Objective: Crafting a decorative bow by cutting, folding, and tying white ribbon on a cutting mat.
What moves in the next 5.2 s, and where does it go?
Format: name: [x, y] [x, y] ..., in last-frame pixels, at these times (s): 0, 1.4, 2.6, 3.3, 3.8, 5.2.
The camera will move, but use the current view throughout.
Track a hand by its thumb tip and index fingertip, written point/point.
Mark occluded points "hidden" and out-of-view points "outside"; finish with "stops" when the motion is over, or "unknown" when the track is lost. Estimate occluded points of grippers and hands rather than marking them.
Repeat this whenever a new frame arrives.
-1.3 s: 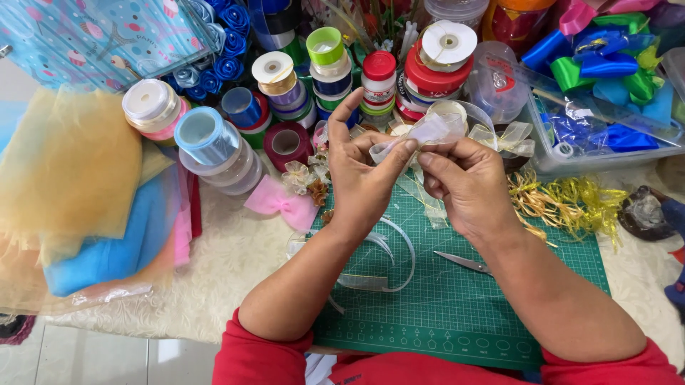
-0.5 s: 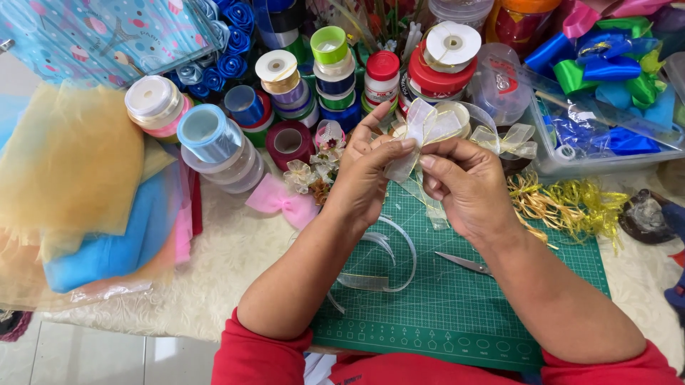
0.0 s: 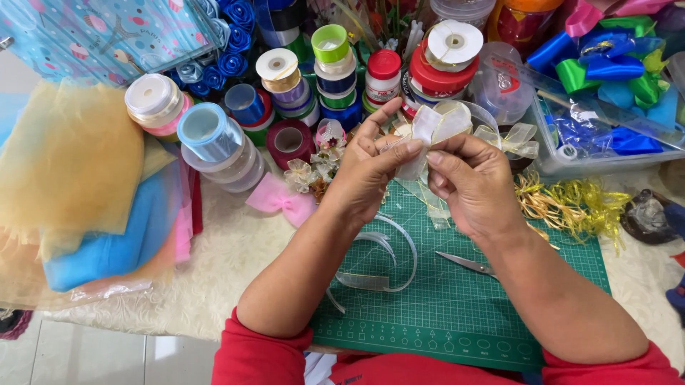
left hand: [420, 146]/[400, 104] [413, 147]/[385, 80] [411, 149]/[380, 81] [418, 157]/[418, 139] [418, 158]/[420, 140] [411, 161]/[417, 145]
right hand: [428, 157]/[427, 149] [425, 162]/[425, 158] [426, 159]/[427, 152] [427, 171]/[426, 161] [426, 167]/[425, 159] [425, 165]/[428, 162]

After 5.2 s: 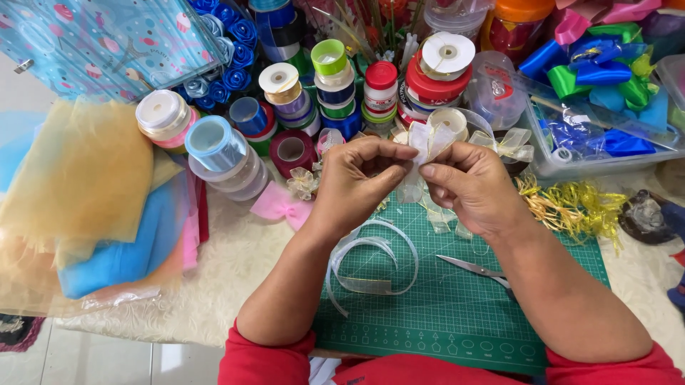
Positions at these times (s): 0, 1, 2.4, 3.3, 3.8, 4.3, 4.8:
white sheer ribbon bow with gold edges: [423, 156] [419, 169] [413, 172] [421, 159] [425, 189] [401, 205] [397, 201]
sewing needle with white thread: hidden hidden hidden [445, 140] [504, 134] [464, 177] [435, 208]
left hand: [407, 166]/[412, 151] [413, 182]/[414, 162] [417, 197]/[421, 124] [436, 162]/[381, 105] [431, 192]/[419, 116] [405, 207]/[416, 128] [399, 203]/[409, 123]
right hand: [421, 170]/[424, 167] [419, 180]/[420, 173] [414, 192]/[417, 184] [445, 147]/[450, 152] [567, 86]/[562, 99] unknown

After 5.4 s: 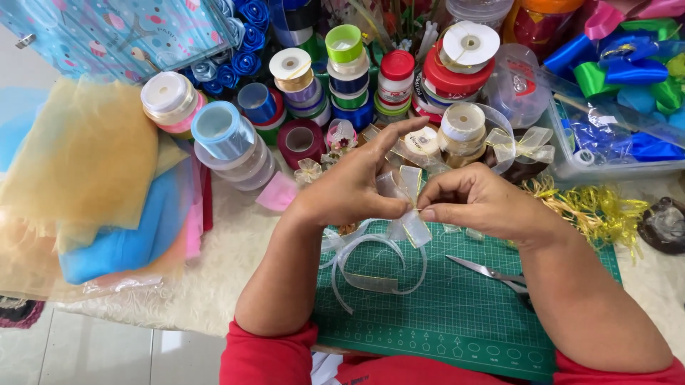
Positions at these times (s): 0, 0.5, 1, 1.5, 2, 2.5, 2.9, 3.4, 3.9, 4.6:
white sheer ribbon bow with gold edges: [408, 202] [431, 158] [436, 153] [439, 153] [435, 151] [439, 150] [440, 143] stops
left hand: [403, 206]/[429, 123] [442, 172]/[402, 80] [437, 160]/[395, 75] [439, 159]/[390, 75] [436, 157]/[394, 79] [433, 157]/[401, 89] [441, 154]/[408, 92] [435, 149]/[395, 89] [439, 152]/[401, 89] [435, 147]/[388, 84]
right hand: [422, 214]/[418, 217] [445, 163]/[442, 167] [444, 161]/[447, 163] [445, 159]/[445, 158] [435, 166]/[436, 162] [436, 165]/[437, 163] [441, 152]/[443, 155] [446, 150]/[445, 154] [446, 151]/[447, 154] [443, 150]/[440, 153]

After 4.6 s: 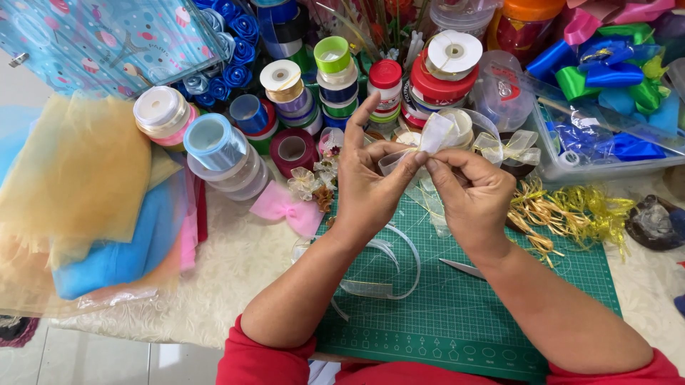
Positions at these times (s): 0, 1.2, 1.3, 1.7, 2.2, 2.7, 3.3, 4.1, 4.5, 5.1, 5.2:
white sheer ribbon bow with gold edges: [424, 150] [312, 92] [336, 97] [413, 134] [427, 148] [433, 150] [437, 153] [444, 151] [437, 146] [375, 110] [384, 116]
sewing needle with white thread: hidden hidden hidden [426, 165] [434, 165] [436, 168] [437, 170] [440, 172] [483, 186] [551, 200] [530, 193]
left hand: [422, 154]/[373, 95] [310, 102]/[302, 98] [334, 109]/[325, 104] [403, 148]/[395, 139] [419, 159]/[413, 150] [421, 161]/[416, 152] [425, 164]/[419, 156] [432, 167]/[427, 159] [425, 158]/[420, 149] [372, 120]/[363, 113] [382, 125]/[374, 119]

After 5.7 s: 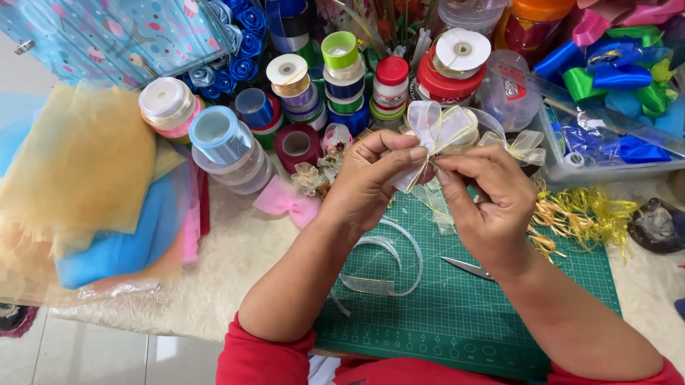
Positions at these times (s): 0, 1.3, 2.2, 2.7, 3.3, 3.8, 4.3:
white sheer ribbon bow with gold edges: [430, 142] [434, 146] [447, 150] [430, 133] [384, 110] [434, 138] [435, 140]
sewing needle with white thread: [432, 160] [435, 164] [457, 172] [512, 191] [577, 239] [437, 154] [436, 158]
left hand: [421, 149]/[415, 141] [423, 155]/[419, 147] [434, 164]/[428, 156] [419, 148]/[414, 141] [382, 119]/[374, 112] [429, 149]/[406, 110] [430, 150]/[396, 105]
right hand: [441, 162]/[436, 158] [448, 164]/[442, 162] [463, 172]/[471, 163] [589, 212]/[588, 209] [593, 214]/[586, 212] [446, 162]/[446, 154] [446, 163]/[443, 155]

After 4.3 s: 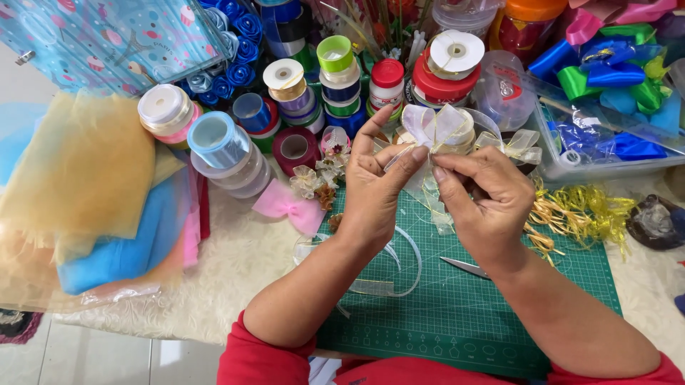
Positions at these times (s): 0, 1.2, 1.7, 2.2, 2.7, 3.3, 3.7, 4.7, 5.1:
white sheer ribbon bow with gold edges: [430, 141] [429, 142] [428, 143] [429, 146] [435, 145] [427, 130] [377, 103] [307, 89] [312, 92]
sewing needle with white thread: [431, 158] [434, 160] [433, 162] [435, 164] [440, 164] [564, 167] [563, 203] [533, 156] hidden
left hand: [425, 151]/[391, 107] [426, 152]/[390, 110] [424, 153]/[396, 117] [426, 158]/[403, 120] [432, 162]/[388, 113] [422, 143]/[366, 95] [373, 116]/[372, 116] [309, 105]/[232, 69] [313, 108]/[243, 72]
right hand: [441, 164]/[439, 156] [442, 167]/[441, 156] [444, 167]/[440, 158] [443, 168]/[443, 165] [440, 163]/[448, 151] [602, 178]/[593, 171] outside [630, 178]/[614, 170] unknown

